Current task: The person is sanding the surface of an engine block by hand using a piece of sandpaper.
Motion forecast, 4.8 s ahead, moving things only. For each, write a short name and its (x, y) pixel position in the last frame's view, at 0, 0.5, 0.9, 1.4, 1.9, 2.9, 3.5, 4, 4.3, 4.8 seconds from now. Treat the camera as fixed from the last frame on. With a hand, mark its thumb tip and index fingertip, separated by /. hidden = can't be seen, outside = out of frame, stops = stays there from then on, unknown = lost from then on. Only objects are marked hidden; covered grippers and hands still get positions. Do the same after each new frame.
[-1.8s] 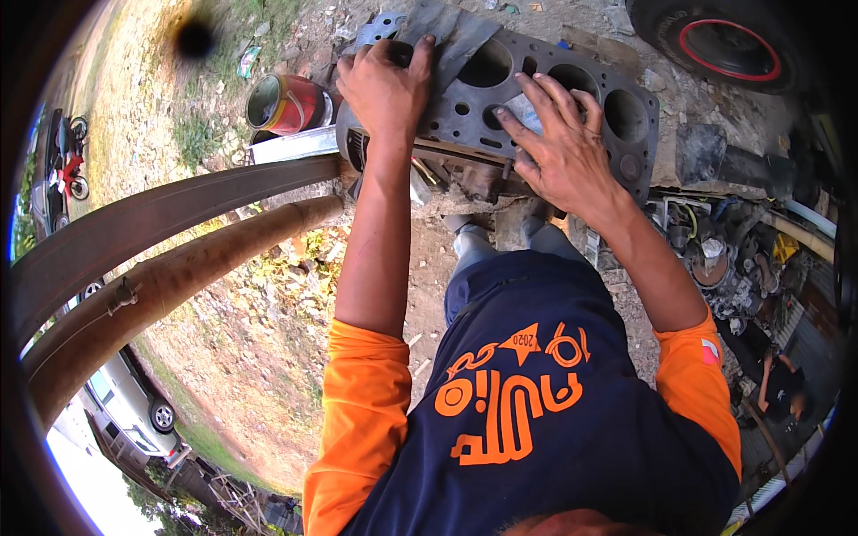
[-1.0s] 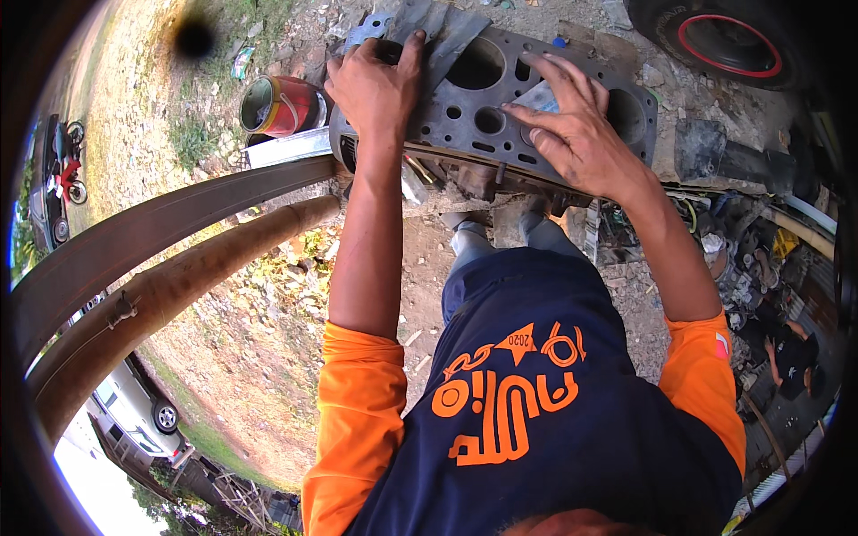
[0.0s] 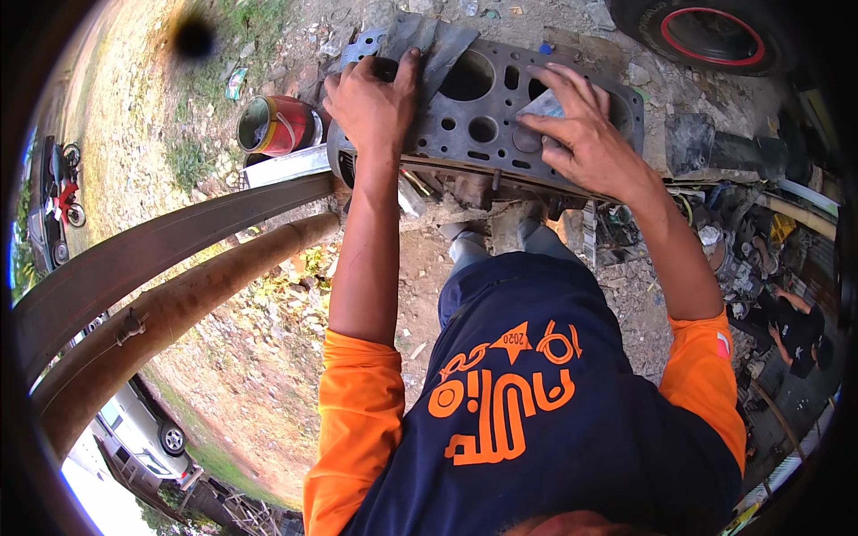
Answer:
small light grey sandpaper piece: (543, 107) (541, 119) (541, 129) (534, 117) (529, 122) (538, 127) (556, 127) (568, 123) (573, 108) (574, 130)
right hand: (547, 138)/(529, 109) (553, 150)/(528, 121) (545, 161)/(527, 127) (530, 161)/(521, 120) (543, 156)/(513, 136) (540, 154)/(531, 122) (538, 169)/(524, 146) (552, 164)/(537, 134) (570, 144)/(557, 111) (541, 163)/(532, 141)

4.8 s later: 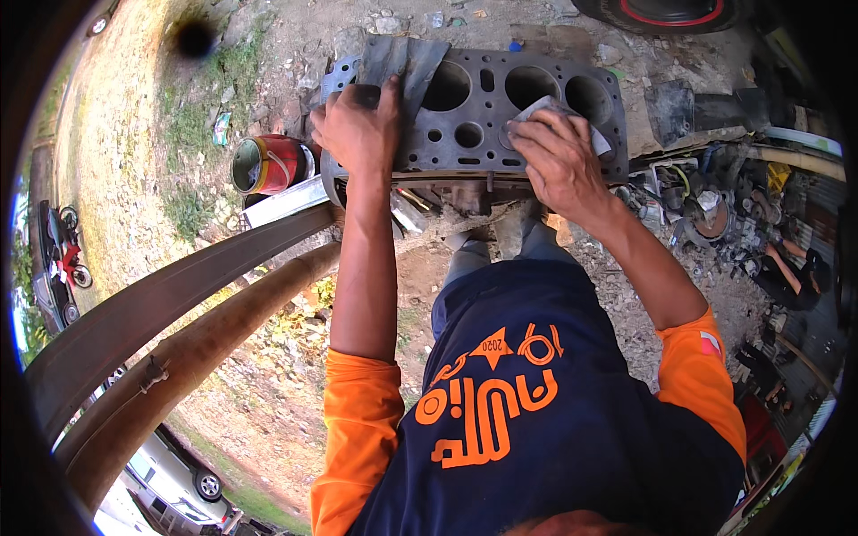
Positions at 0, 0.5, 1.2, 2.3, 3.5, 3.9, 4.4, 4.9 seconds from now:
small light grey sandpaper piece: (555, 121) (562, 104) (524, 87) (545, 98) (537, 100) (535, 100) (537, 96) (537, 89)
large dark grey sandpaper sheet: (404, 68) (390, 72) (357, 78) (343, 79) (344, 87) stops
left hand: (402, 82)/(367, 93) (375, 99)/(362, 104) (353, 104)/(341, 113) (344, 105)/(330, 118) stops
right hand: (530, 159)/(517, 139) (530, 133)/(516, 111) (495, 126)/(484, 106) (527, 155)/(507, 137) (534, 158)/(512, 146) (531, 155)/(509, 145) (535, 143)/(512, 132) (533, 153)/(513, 144)

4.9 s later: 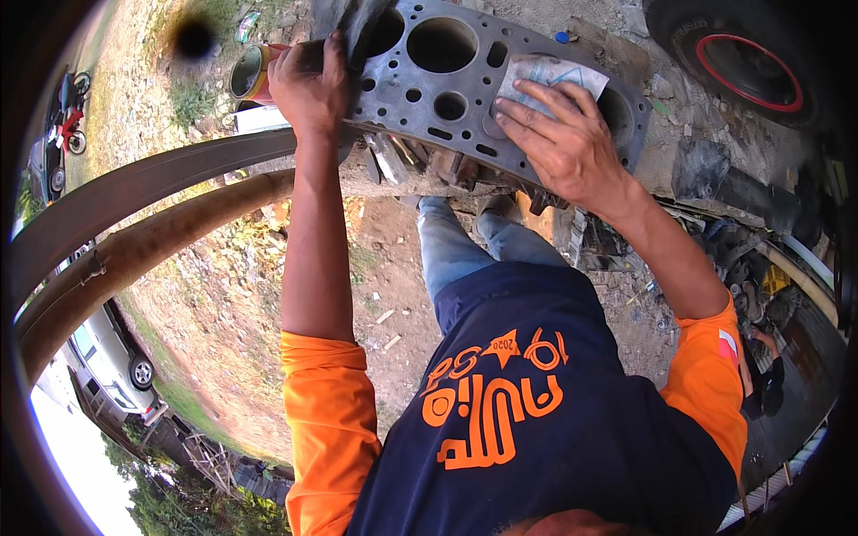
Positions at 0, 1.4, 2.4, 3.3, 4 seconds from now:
small light grey sandpaper piece: (552, 83) (535, 97) (543, 93) (553, 114) (560, 105)
right hand: (520, 149)/(501, 131) (521, 147)/(500, 127) (534, 143)/(514, 120) (541, 140)/(519, 119) (542, 149)/(518, 130)

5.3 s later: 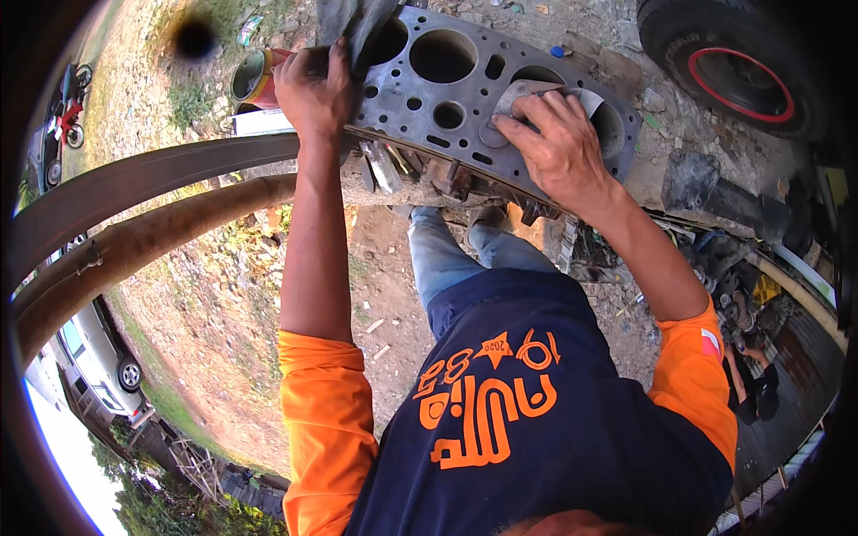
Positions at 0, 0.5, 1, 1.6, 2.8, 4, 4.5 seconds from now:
small light grey sandpaper piece: (543, 99) (539, 119) (534, 97) (532, 113) (547, 104) (538, 104) (535, 118)
right hand: (513, 162)/(495, 144) (516, 161)/(497, 145) (519, 134)/(499, 121) (514, 155)/(492, 142) (522, 140)/(503, 125) (520, 138)/(500, 124) (516, 152)/(496, 139)

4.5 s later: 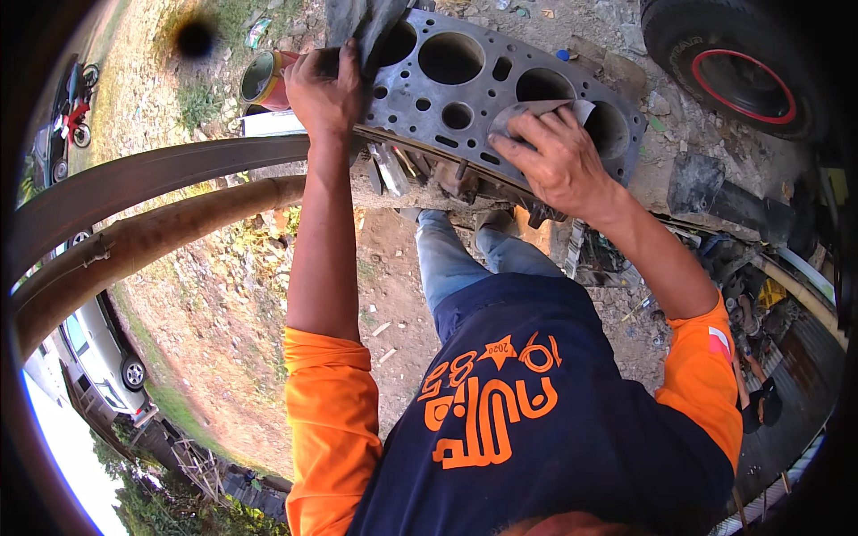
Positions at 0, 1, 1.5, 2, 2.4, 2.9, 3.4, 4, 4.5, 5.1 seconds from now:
small light grey sandpaper piece: (539, 115) (540, 99) (540, 116) (546, 109) (550, 120) (571, 107) (551, 117) (545, 95) (550, 107) (542, 99)
right hand: (521, 148)/(500, 136) (520, 147)/(498, 133) (521, 151)/(502, 137) (528, 147)/(508, 132) (534, 157)/(510, 143) (553, 146)/(532, 129) (529, 158)/(507, 141) (527, 132)/(509, 116) (525, 140)/(505, 124) (520, 140)/(499, 128)

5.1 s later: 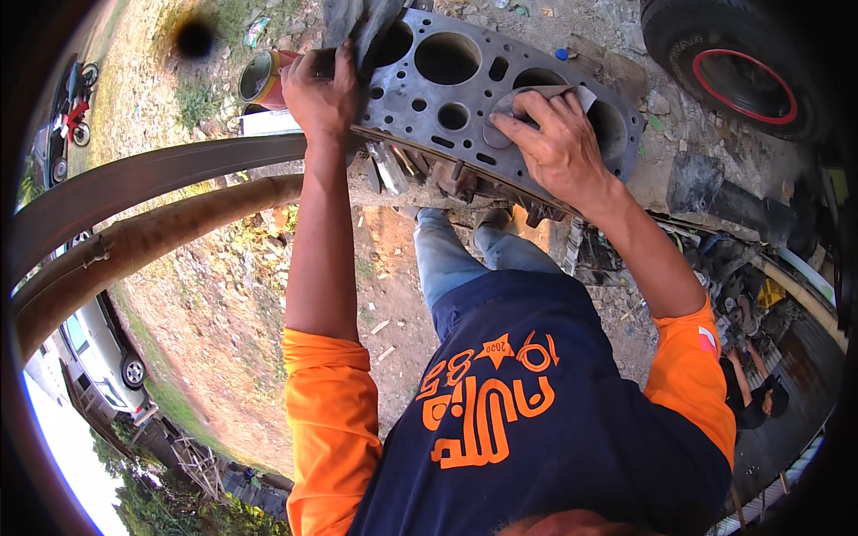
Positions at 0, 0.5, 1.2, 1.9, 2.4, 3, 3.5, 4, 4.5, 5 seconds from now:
small light grey sandpaper piece: (542, 100) (542, 112) (538, 124) (551, 117) (563, 114) (561, 112) (567, 104) (549, 100) (552, 122) (546, 117)
right hand: (519, 142)/(498, 130) (521, 147)/(499, 135) (518, 150)/(497, 138) (535, 148)/(513, 132) (540, 151)/(520, 135) (543, 148)/(522, 130) (547, 142)/(525, 127) (527, 142)/(504, 120) (525, 156)/(505, 137) (513, 158)/(498, 136)

